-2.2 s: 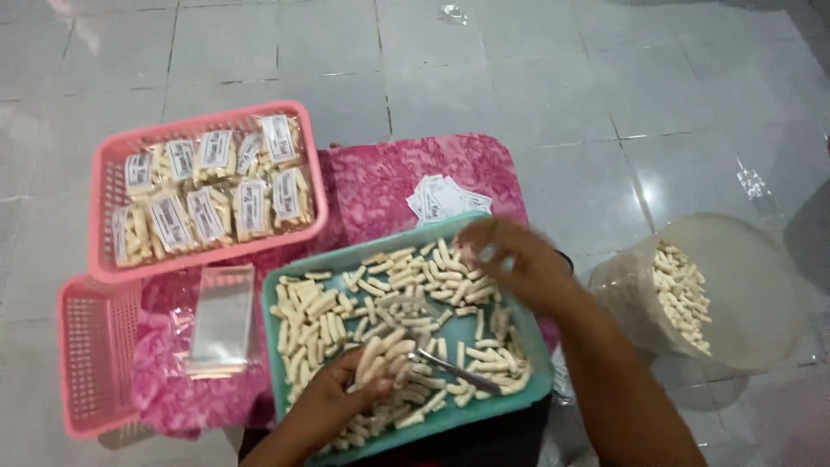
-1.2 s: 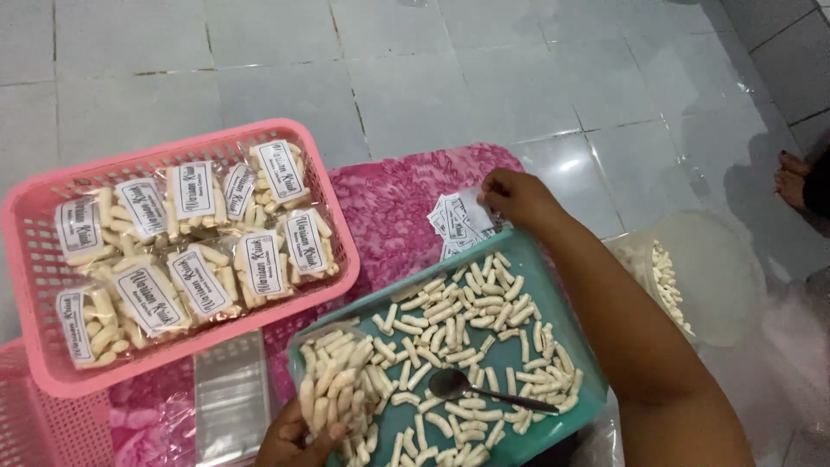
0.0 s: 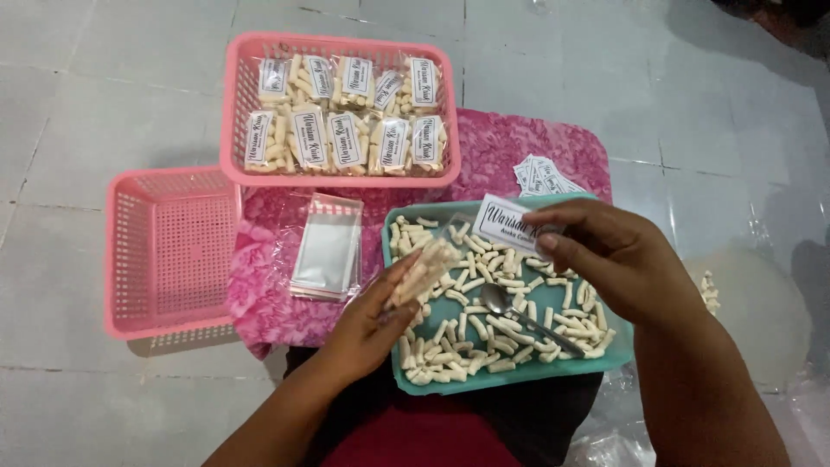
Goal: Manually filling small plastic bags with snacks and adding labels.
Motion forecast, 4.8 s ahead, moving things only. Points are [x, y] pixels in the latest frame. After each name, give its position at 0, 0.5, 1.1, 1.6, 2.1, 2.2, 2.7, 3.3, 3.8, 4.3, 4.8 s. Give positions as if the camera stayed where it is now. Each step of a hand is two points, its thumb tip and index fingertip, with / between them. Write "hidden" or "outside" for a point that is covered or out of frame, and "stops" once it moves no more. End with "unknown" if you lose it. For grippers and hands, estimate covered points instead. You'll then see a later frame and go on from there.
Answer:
clear plastic bag of snack sticks: [425, 270] [441, 263] [447, 263] [449, 264] [450, 265] [450, 265] [452, 266] [448, 271] [448, 277] [458, 285] [459, 295]
white printed paper label: [508, 224] [495, 270] [498, 257] [504, 262] [489, 264] [481, 269] [480, 268] [461, 273] [443, 281] [450, 291] [453, 304]
left hand: [414, 311]/[420, 255] [416, 279]/[437, 253] [440, 308]/[406, 224] [433, 289]/[432, 258] [430, 284]/[429, 263] [430, 285]/[429, 265] [427, 283]/[429, 265] [410, 273]/[425, 257] [428, 285]/[431, 255] [442, 299]/[434, 264] [441, 312]/[434, 275]
right hand: [547, 248]/[532, 225] [544, 272]/[520, 257] [534, 266]/[522, 252] [532, 267]/[518, 244] [524, 270]/[519, 235] [522, 267]/[518, 235] [516, 279]/[521, 243] [500, 279]/[498, 268] [489, 296]/[494, 275] [506, 295]/[519, 277] [514, 291]/[502, 284]

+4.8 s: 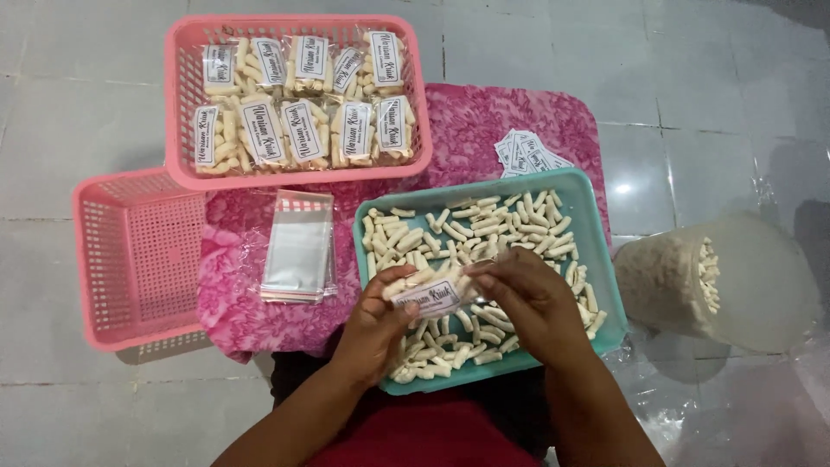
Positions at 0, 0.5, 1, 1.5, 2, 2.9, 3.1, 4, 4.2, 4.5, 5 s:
clear plastic bag of snack sticks: [432, 291] [444, 300] [444, 318] [443, 307] [443, 312] [434, 322] [434, 329] [442, 314] [440, 316] [436, 313] [429, 313]
white printed paper label: [427, 300] [448, 310] [443, 327] [445, 315] [445, 320] [434, 328] [435, 337] [438, 318] [443, 327] [436, 321] [424, 318]
left hand: [416, 309]/[408, 270] [451, 299]/[449, 280] [440, 288]/[441, 292] [425, 285]/[434, 281] [435, 291]/[437, 286] [417, 281]/[418, 301] [411, 279]/[407, 308] [454, 323]/[451, 288] [444, 318]/[442, 287] [438, 308]/[435, 290] [410, 281]/[422, 280]
right hand: [486, 283]/[474, 276] [485, 282]/[472, 280] [478, 273]/[470, 268] [465, 286]/[466, 262] [457, 292]/[458, 266] [454, 304]/[452, 289] [453, 306]/[448, 292] [463, 306]/[461, 295] [462, 304]/[461, 291] [453, 306]/[454, 286] [448, 300]/[446, 284]

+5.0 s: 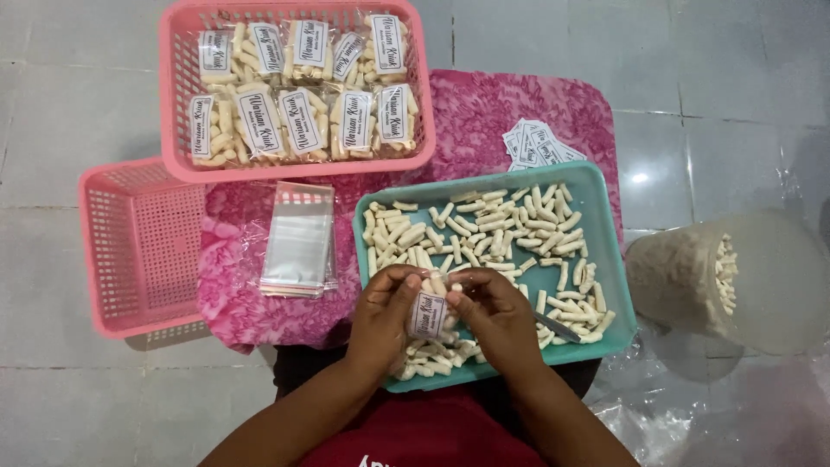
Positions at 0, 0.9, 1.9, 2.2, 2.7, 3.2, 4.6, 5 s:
clear plastic bag of snack sticks: [432, 309] [309, 158] [345, 41] [346, 47] [312, 39] stops
white printed paper label: [427, 315] [316, 163] hidden hidden [345, 50] stops
small clear plastic bag: [298, 237] [298, 237] [298, 237] [298, 237] [298, 237] [306, 224] [436, 313] [448, 325]
left hand: [412, 277]/[425, 276] [315, 160]/[293, 140] [348, 31]/[337, 1] [387, 76]/[369, 29] [328, 195]/[330, 165] [324, 246]/[313, 211] [435, 324]/[429, 330] [431, 334]/[435, 329]
right hand: [452, 296]/[450, 280] [479, 302]/[467, 292] [488, 301]/[474, 295] [483, 302]/[470, 298] [488, 303]/[474, 299] [459, 323]/[445, 317] [465, 289]/[452, 307] [465, 303]/[449, 304]

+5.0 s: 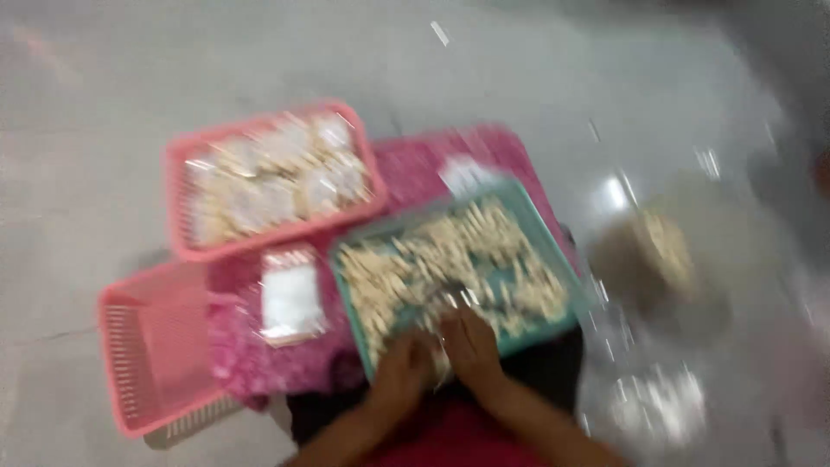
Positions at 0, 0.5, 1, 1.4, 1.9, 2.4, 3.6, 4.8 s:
small clear plastic bag: [438, 340] [407, 341] [425, 326] [459, 347] [429, 327] [442, 314] [354, 312] [380, 310]
metal spoon: [529, 281] [529, 281] [529, 281] [529, 281] [529, 281] [529, 281] [442, 273] [491, 304]
left hand: [427, 356]/[430, 351] [406, 344]/[398, 340] [436, 333]/[429, 336] [461, 351]/[454, 345] [420, 313]/[420, 325] [417, 288]/[422, 266] [304, 287]/[313, 267] [342, 282]/[350, 267]
right hand: [450, 319]/[438, 325] [434, 339]/[430, 337] [495, 327]/[484, 332] [499, 346]/[486, 336] [466, 336]/[457, 320] [457, 342]/[442, 320] [473, 303]/[453, 291] [519, 308]/[518, 284]

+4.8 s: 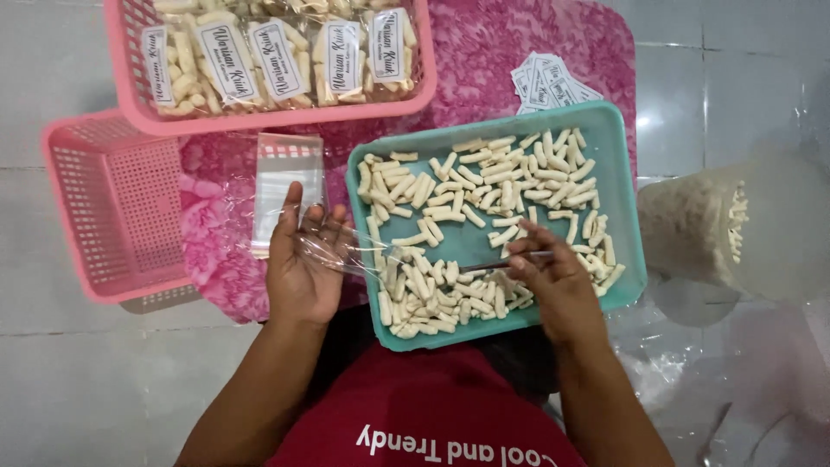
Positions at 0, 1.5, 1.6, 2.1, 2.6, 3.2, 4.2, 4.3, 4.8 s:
small clear plastic bag: [337, 252] [429, 230] [433, 232] [385, 222] [371, 208] [430, 213] [404, 209] [403, 214] [395, 215]
metal spoon: [482, 266] [513, 277] [540, 284] [488, 231] [493, 258] [531, 237] [483, 259] [478, 272] [472, 288]
left hand: [283, 212]/[296, 185] [366, 194]/[388, 185] [367, 192]/[395, 187] [311, 183]/[333, 170] [314, 180]/[327, 168] [370, 186]/[389, 176] [345, 186]/[363, 174] [344, 185]/[361, 172] [339, 190]/[356, 174]
right hand: [516, 259]/[519, 224] [558, 356]/[558, 348] [624, 362]/[629, 350] [531, 241]/[524, 233] [549, 240]/[539, 229] [583, 242]/[583, 228] [536, 256]/[524, 249] [530, 264]/[518, 258] [509, 272]/[500, 262]

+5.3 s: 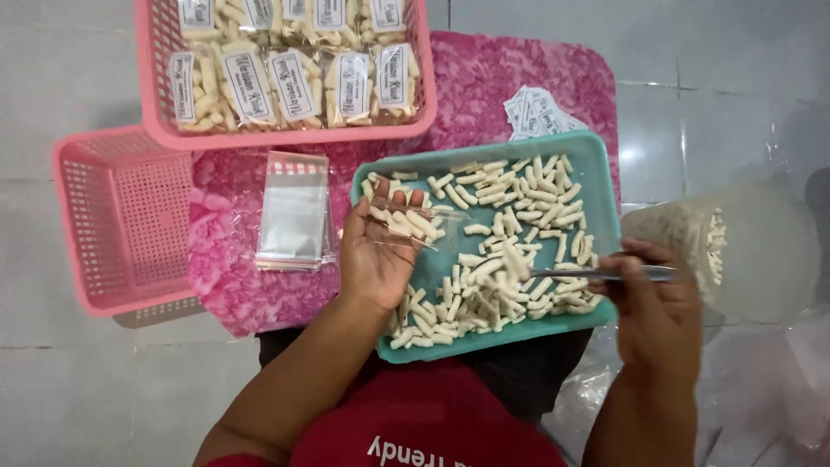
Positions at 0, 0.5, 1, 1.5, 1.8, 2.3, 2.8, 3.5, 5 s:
small clear plastic bag: [412, 226] [439, 224] [439, 227] [444, 237] [453, 253] [453, 224] [446, 224] [441, 250] [409, 222]
metal spoon: [571, 272] [553, 251] [542, 267] [568, 293] [596, 245] [627, 261] [663, 279] [538, 269] [603, 250]
left hand: [363, 201]/[381, 184] [393, 207]/[409, 198] [397, 209]/[416, 209] [402, 215]/[425, 216] [406, 223]/[433, 229] [421, 253]/[440, 246] [410, 247]/[426, 217] [412, 251]/[434, 221] [391, 250]/[394, 217]
right hand: [632, 265]/[632, 244] [597, 261]/[610, 245] [568, 345]/[587, 339] [590, 292]/[579, 285] [514, 239]/[490, 232] [521, 245]/[509, 236] [818, 354]/[739, 270] [594, 317]/[587, 301] [666, 276]/[657, 251]

